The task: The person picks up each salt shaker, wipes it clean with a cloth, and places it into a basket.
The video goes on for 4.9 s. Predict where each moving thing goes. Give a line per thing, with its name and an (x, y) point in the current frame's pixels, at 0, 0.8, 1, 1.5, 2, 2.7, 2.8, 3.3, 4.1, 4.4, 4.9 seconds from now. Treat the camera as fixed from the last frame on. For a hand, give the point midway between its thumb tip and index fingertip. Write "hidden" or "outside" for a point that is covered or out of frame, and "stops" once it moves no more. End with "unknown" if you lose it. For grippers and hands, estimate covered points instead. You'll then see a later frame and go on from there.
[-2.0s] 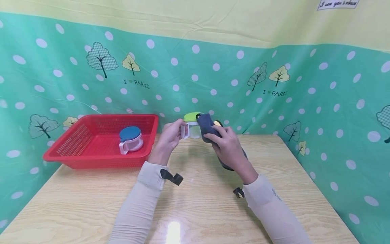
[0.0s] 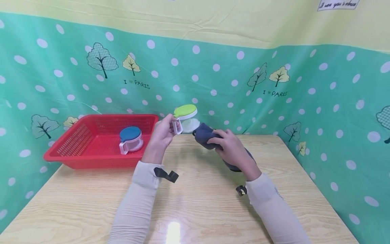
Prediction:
clear salt shaker with green lid: (187, 119) (188, 121) (189, 122) (192, 125) (194, 128) (197, 133) (197, 134) (196, 136) (196, 133) stops
dark gray and yellow cloth: (215, 142) (221, 139) (221, 138) (224, 134) (224, 123) (216, 120) (214, 120) (208, 123) (214, 123) (218, 127) (220, 131)
left hand: (174, 118) (171, 121) (171, 121) (174, 123) (178, 126) (183, 130) (184, 130) (185, 132) (183, 130) stops
right hand: (210, 146) (217, 141) (218, 140) (219, 134) (216, 120) (207, 125) (204, 127) (197, 129) (204, 120) (209, 118) (211, 118)

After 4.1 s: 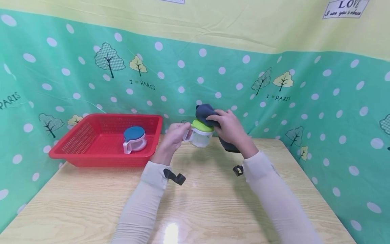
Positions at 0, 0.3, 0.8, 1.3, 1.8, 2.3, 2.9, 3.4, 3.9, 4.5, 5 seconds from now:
clear salt shaker with green lid: (201, 134) (201, 132) (201, 132) (203, 131) (203, 132) (204, 132) (204, 134) (203, 136) (203, 137) (198, 133) (193, 127)
dark gray and yellow cloth: (219, 125) (223, 129) (225, 133) (223, 138) (224, 138) (227, 131) (225, 125) (223, 119) (216, 122) (214, 128) (223, 133)
left hand: (188, 131) (186, 130) (186, 130) (185, 128) (186, 129) (186, 131) (186, 132) (186, 132) (187, 132) (184, 128) (178, 125)
right hand: (209, 122) (214, 120) (216, 120) (213, 126) (215, 127) (218, 121) (218, 122) (217, 121) (207, 126) (208, 129) (217, 131)

